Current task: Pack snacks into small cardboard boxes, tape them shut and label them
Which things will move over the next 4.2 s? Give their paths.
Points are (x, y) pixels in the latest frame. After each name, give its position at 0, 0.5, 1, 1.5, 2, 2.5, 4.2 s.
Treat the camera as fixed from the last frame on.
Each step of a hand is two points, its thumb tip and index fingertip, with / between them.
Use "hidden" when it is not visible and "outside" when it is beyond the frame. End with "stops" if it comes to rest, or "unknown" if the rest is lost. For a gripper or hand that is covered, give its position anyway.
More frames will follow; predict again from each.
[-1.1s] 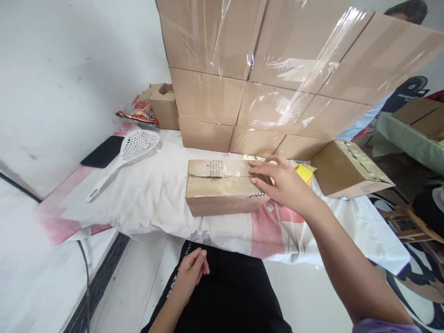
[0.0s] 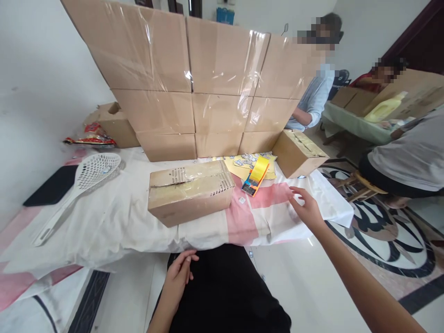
piece of clear tape: (289, 195) hidden hidden hidden (236, 155) (234, 174) (230, 183)
small white label: hidden hidden hidden hidden (235, 151) (234, 172) (230, 182)
left hand: (194, 256)/(195, 253) (196, 254)/(197, 250) (196, 248)/(197, 250) (195, 250)/(197, 252) (195, 249)/(196, 251) (194, 249)/(196, 251) (153, 200)/(157, 192)
right hand: (289, 197)/(288, 188) (265, 150)/(261, 150) unknown

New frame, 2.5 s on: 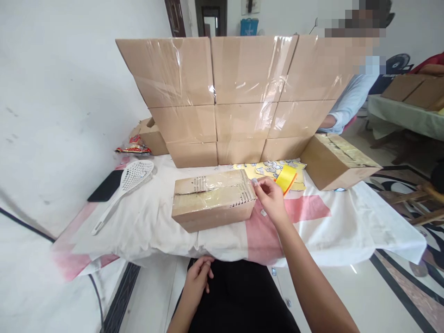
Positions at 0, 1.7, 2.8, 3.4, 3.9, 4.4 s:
piece of clear tape: (255, 184) (250, 193) stops
small white label: (255, 182) (250, 192) (248, 194) stops
left hand: (212, 258)/(214, 260) (176, 206)/(180, 197) (177, 207)/(180, 195) stops
right hand: (254, 184)/(257, 190) (252, 193)/(246, 191) (254, 205)/(248, 196) (251, 198)/(244, 190) (257, 197)/(250, 194) (254, 196)/(245, 198)

